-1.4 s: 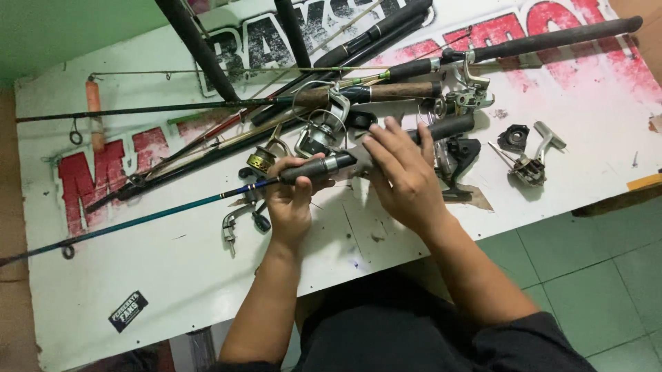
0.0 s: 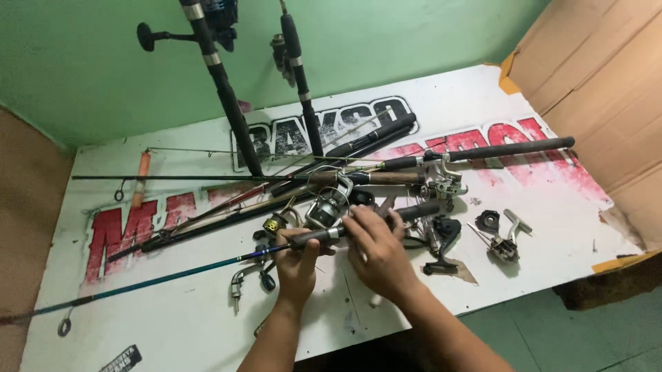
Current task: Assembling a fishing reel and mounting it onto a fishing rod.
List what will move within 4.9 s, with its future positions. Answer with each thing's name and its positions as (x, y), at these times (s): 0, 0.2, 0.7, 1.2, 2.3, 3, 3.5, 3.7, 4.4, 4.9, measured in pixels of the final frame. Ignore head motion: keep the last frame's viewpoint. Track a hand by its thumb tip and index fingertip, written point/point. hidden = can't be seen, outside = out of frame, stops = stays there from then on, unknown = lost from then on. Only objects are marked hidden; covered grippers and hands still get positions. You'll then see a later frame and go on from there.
small gray sandpaper piece: (385, 208) (387, 205) hidden hidden hidden hidden (345, 249) (346, 250) (349, 251) (351, 253)
right hand: (351, 240)/(342, 218) (350, 238)/(344, 220) (363, 226)/(358, 217) (344, 239)/(337, 225) (337, 240)/(325, 227) (345, 226)/(330, 220) (348, 220)/(335, 216) (335, 228)/(323, 225) (333, 235)/(326, 231) (352, 220)/(343, 215)

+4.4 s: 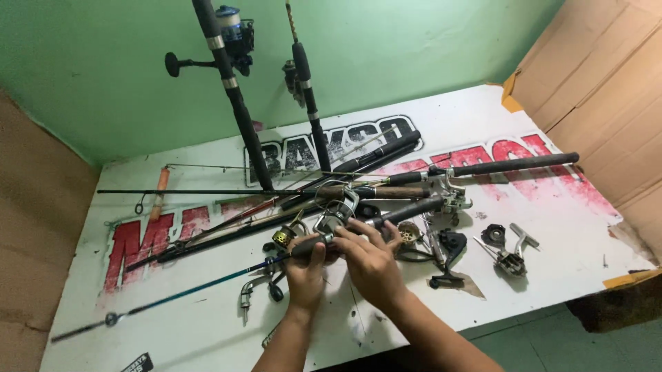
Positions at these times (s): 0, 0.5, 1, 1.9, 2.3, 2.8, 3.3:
small gray sandpaper piece: (357, 263) (359, 264) hidden hidden (395, 219) stops
right hand: (341, 247)/(335, 243) (359, 233)/(351, 227) (345, 249)/(335, 246) (363, 234)/(358, 226) (355, 240)/(351, 237) (354, 247)/(348, 238) (349, 257)/(348, 239)

